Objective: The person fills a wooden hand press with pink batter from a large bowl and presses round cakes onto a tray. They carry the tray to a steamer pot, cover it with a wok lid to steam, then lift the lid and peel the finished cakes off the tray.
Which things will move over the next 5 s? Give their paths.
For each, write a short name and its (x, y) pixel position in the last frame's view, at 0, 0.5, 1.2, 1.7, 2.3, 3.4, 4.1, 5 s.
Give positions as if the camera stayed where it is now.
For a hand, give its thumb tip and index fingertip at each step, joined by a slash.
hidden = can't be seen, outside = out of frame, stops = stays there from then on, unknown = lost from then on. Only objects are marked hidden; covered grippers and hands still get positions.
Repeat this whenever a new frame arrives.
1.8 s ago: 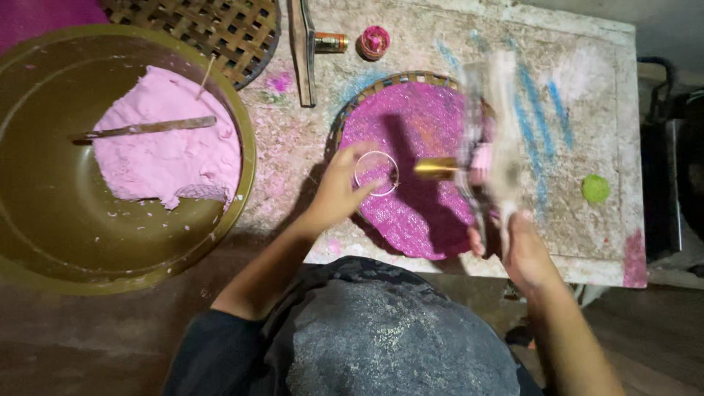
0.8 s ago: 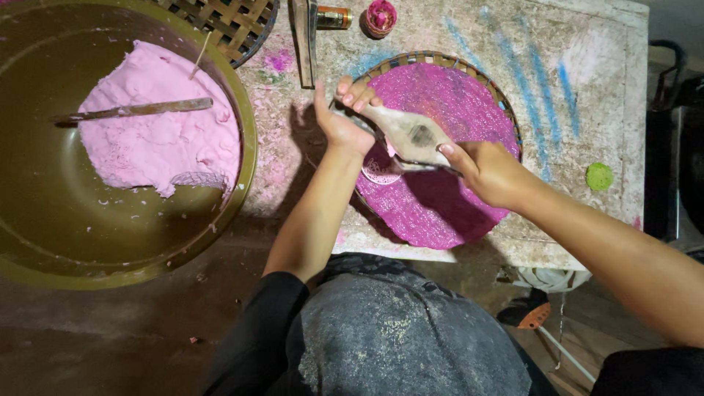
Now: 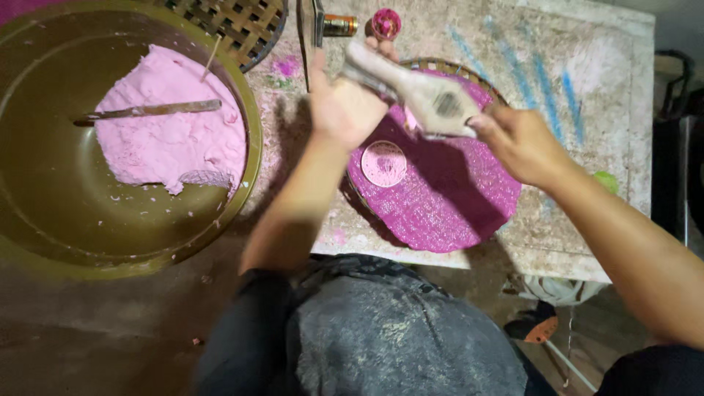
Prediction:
wooden press plunger with white piston: (435, 101) (326, 293) (192, 166) (144, 122) (126, 127) (71, 174) (64, 137) (85, 154)
wooden press base with brass barrel: (412, 123) (263, 281) (141, 227) (130, 207) (119, 208) (125, 240) (98, 219) (114, 237)
large olive-green bowl: (116, 139) (116, 139) (116, 139) (116, 139) (116, 139) (173, 139) (167, 138) (190, 139)
narrow flat spatula: (152, 110) (152, 110) (152, 110) (152, 110) (152, 110) (152, 110) (194, 117) hidden
left hand: (325, 54)/(348, 82) (296, 241)/(315, 244) (151, 215)/(198, 209) (175, 214)/(179, 213) (159, 211)/(160, 201) (144, 199)/(121, 198) (122, 187)/(104, 181) (141, 204)/(126, 192)
right hand: (472, 123)/(479, 131) (365, 276)/(369, 195) (256, 140)/(239, 125) (421, 185)/(425, 165) (414, 189)/(420, 185) (321, 116)/(298, 112) (267, 150)/(258, 129) (199, 67)/(221, 76)

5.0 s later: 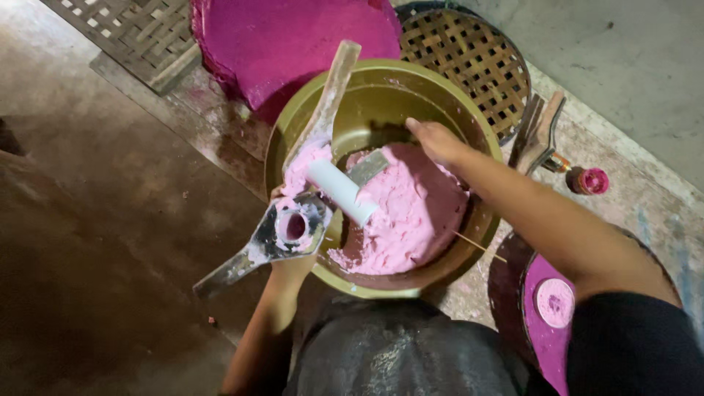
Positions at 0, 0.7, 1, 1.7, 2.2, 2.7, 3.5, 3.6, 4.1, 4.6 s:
wooden press plunger with white piston: (316, 154) (303, 147) (307, 143) (320, 141) (317, 136) (313, 128) (314, 122) (324, 120) (411, 154) (409, 146)
wooden press base with brass barrel: (292, 228) (288, 221) (289, 215) (298, 213) (295, 210) (295, 200) (303, 188) (308, 186) (366, 201) (362, 194)
large olive-green bowl: (383, 178) (396, 184) stops
lump of pink dough: (405, 211) (407, 216) (391, 228) (408, 218) (407, 222) (403, 248) stops
narrow flat spatula: hidden (523, 198) (523, 198) (523, 198) (523, 198) (492, 200) (396, 265) (419, 277) (424, 209) (400, 225)
left hand: (326, 212)/(323, 198) (319, 209)/(314, 200) (323, 202)/(315, 189) (330, 205)/(324, 192) (324, 199)/(318, 188) (321, 192)/(315, 181) (329, 180)/(317, 167) (334, 179)/(319, 162) (382, 207)/(382, 170) (373, 200)/(374, 161)
right hand: (406, 122)/(409, 132) (352, 245)/(344, 214) (348, 162)/(342, 169) (347, 227)/(333, 212) (341, 212)/(343, 194) (506, 201)/(513, 202) (410, 270)/(382, 243) (441, 276)/(414, 259) (456, 220)/(449, 213) (435, 229)/(427, 210)

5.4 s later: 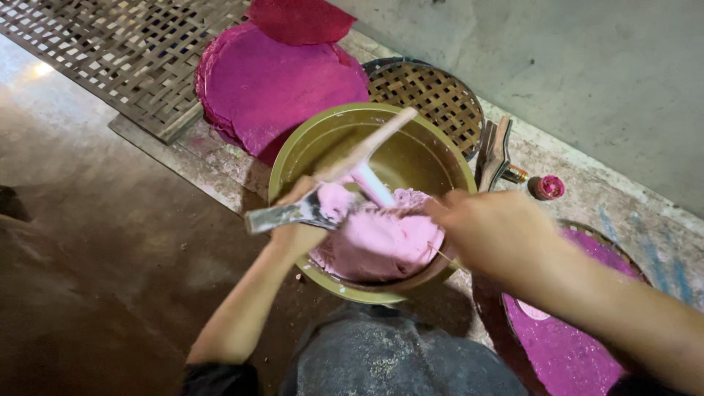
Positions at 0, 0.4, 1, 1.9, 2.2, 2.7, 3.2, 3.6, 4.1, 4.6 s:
wooden press plunger with white piston: (357, 160) (394, 164) (376, 162) (334, 115) (366, 127) (348, 98) (374, 102) (267, 92) (543, 232) (608, 301)
wooden press base with brass barrel: (322, 207) (345, 211) (340, 209) (321, 173) (298, 182) (320, 171) (351, 171) (269, 166) (393, 248) (550, 276)
narrow flat spatula: (401, 209) (388, 212) (372, 215) (369, 210) (423, 140) (405, 168) (390, 177) (330, 210) stops
left hand: (345, 206)/(340, 186) (356, 220)/(350, 183) (349, 206)/(341, 167) (333, 177)/(324, 152) (314, 209)/(321, 193) (341, 190)/(344, 180) (368, 194)/(367, 184) (300, 183)/(302, 174) (423, 288)/(428, 255) (562, 322)/(570, 293)
right hand: (444, 230)/(421, 207) (392, 223)/(384, 209) (411, 232)/(392, 210) (391, 231)/(381, 204) (458, 169)/(446, 145) (410, 187)/(408, 166) (395, 189)/(392, 180) (376, 217)/(365, 197) (530, 251)/(569, 197) (673, 362)/(661, 272)

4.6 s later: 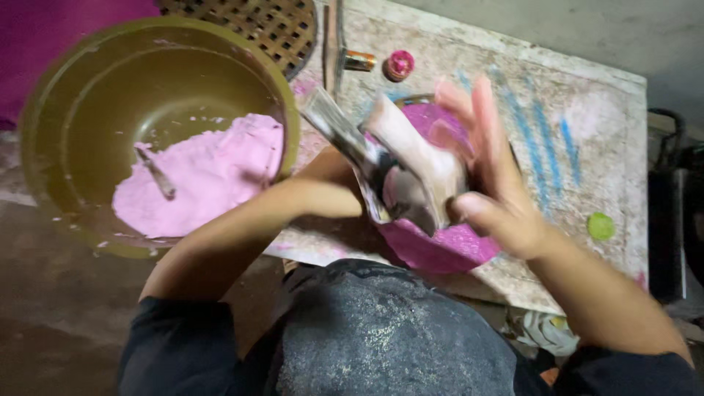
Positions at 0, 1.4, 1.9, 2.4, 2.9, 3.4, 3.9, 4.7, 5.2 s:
wooden press plunger with white piston: (424, 171) (444, 143) (601, 186) (631, 245) (625, 237) (622, 239) (624, 245) (594, 219) (539, 212)
wooden press base with brass barrel: (368, 165) (401, 168) (532, 186) (568, 216) (558, 220) (558, 220) (564, 223) (569, 214) (561, 219)
white ring mold: (393, 188) (393, 188) (393, 188) (421, 207) (422, 207) (422, 209) (421, 208) (391, 156) (383, 168)
woven bamboo tray with magenta cloth: (435, 185) (435, 185) (435, 176) (432, 169) stops
left hand: (402, 204)/(410, 174) (352, 83)/(396, 84) (354, 182)/(344, 153) (406, 243)/(415, 176) (408, 248)/(416, 184) (422, 237)/(429, 216) (409, 246)/(423, 187) (386, 194)/(371, 130) (375, 205)/(358, 145)
right hand: (459, 211)/(448, 124) (482, 204)/(445, 215) (591, 258)/(502, 217) (607, 302)/(526, 243) (597, 298)/(524, 245) (593, 298)/(524, 244) (596, 300)/(526, 250) (562, 251)/(562, 248) (516, 238)/(547, 226)

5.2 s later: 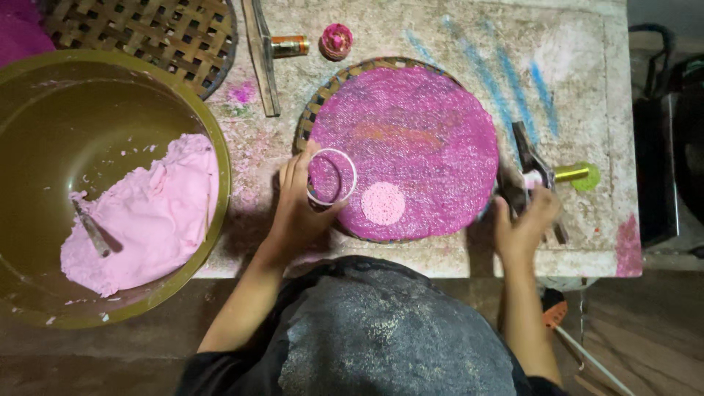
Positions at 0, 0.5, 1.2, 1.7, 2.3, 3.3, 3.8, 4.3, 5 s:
wooden press plunger with white piston: (512, 181) (526, 214) stops
wooden press base with brass barrel: (541, 178) (553, 220) stops
white ring mold: (330, 176) (333, 184) (300, 158) (340, 167) (343, 182) (352, 176) (360, 163) (367, 169) (379, 154)
woven bamboo tray with magenta cloth: (398, 150) (398, 150) (400, 147) (558, 99) (540, 115) stops
blue square dish of white powder: hidden hidden hidden (398, 154) (398, 154) (389, 173) (391, 190) stops
small dark red nozzle cup: hidden hidden hidden (387, 150) (386, 149) (339, 106) stops
left hand: (342, 202)/(309, 144) (347, 207)/(314, 149) (281, 162)/(300, 135) (337, 178)/(353, 170) (317, 170)/(325, 189) (330, 163)/(336, 175) (344, 152)/(352, 163) (361, 145)/(366, 155) (371, 148)/(381, 154)
right hand: (499, 202)/(530, 184) (417, 201)/(396, 181) (467, 205)/(465, 202) (561, 165)/(565, 155) (380, 173)/(397, 128) (374, 186)/(364, 172) (385, 183)/(378, 177) (389, 193)/(378, 177) (388, 182)/(383, 172)

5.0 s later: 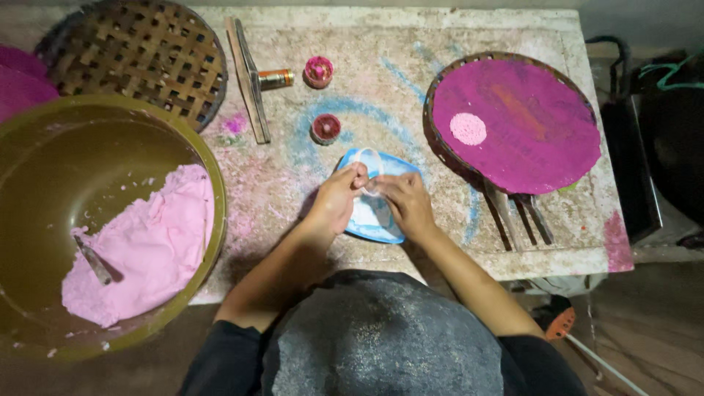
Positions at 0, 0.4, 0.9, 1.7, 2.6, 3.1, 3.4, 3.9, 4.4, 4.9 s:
wooden press plunger with white piston: (499, 207) (499, 207) (499, 207) (499, 207) (499, 207) (499, 207) (499, 207) (499, 207) (499, 207) (499, 183)
wooden press base with brass barrel: (535, 215) (535, 215) (535, 215) (535, 215) (535, 215) (535, 215) (535, 215) (535, 215) (535, 215) (520, 189)
white ring mold: (366, 171) (341, 159) (339, 180) (363, 173) (362, 168) (363, 179) (364, 184) (333, 196) (342, 203) (350, 202)
woven bamboo tray with magenta cloth: (513, 123) (513, 123) (513, 123) (513, 123) (513, 123) (513, 124) (499, 123) (457, 140) (389, 173) (389, 173)
left hand: (360, 167)/(371, 173) (338, 174)/(349, 173) (330, 185)/(334, 167) (356, 174)/(365, 168) (366, 183)/(376, 173) (344, 199)/(352, 195) (360, 195)/(363, 194) (329, 211)/(330, 203) (333, 225)/(333, 211) (334, 221)/(301, 177)
right hand: (379, 198)/(373, 189) (380, 209)/(381, 193) (351, 217)/(343, 209) (377, 202)/(370, 192) (376, 197)/(374, 193) (492, 155)/(486, 148) (493, 174)/(493, 163) (477, 227)/(477, 211) (471, 225)/(460, 227) (516, 211)/(542, 204)

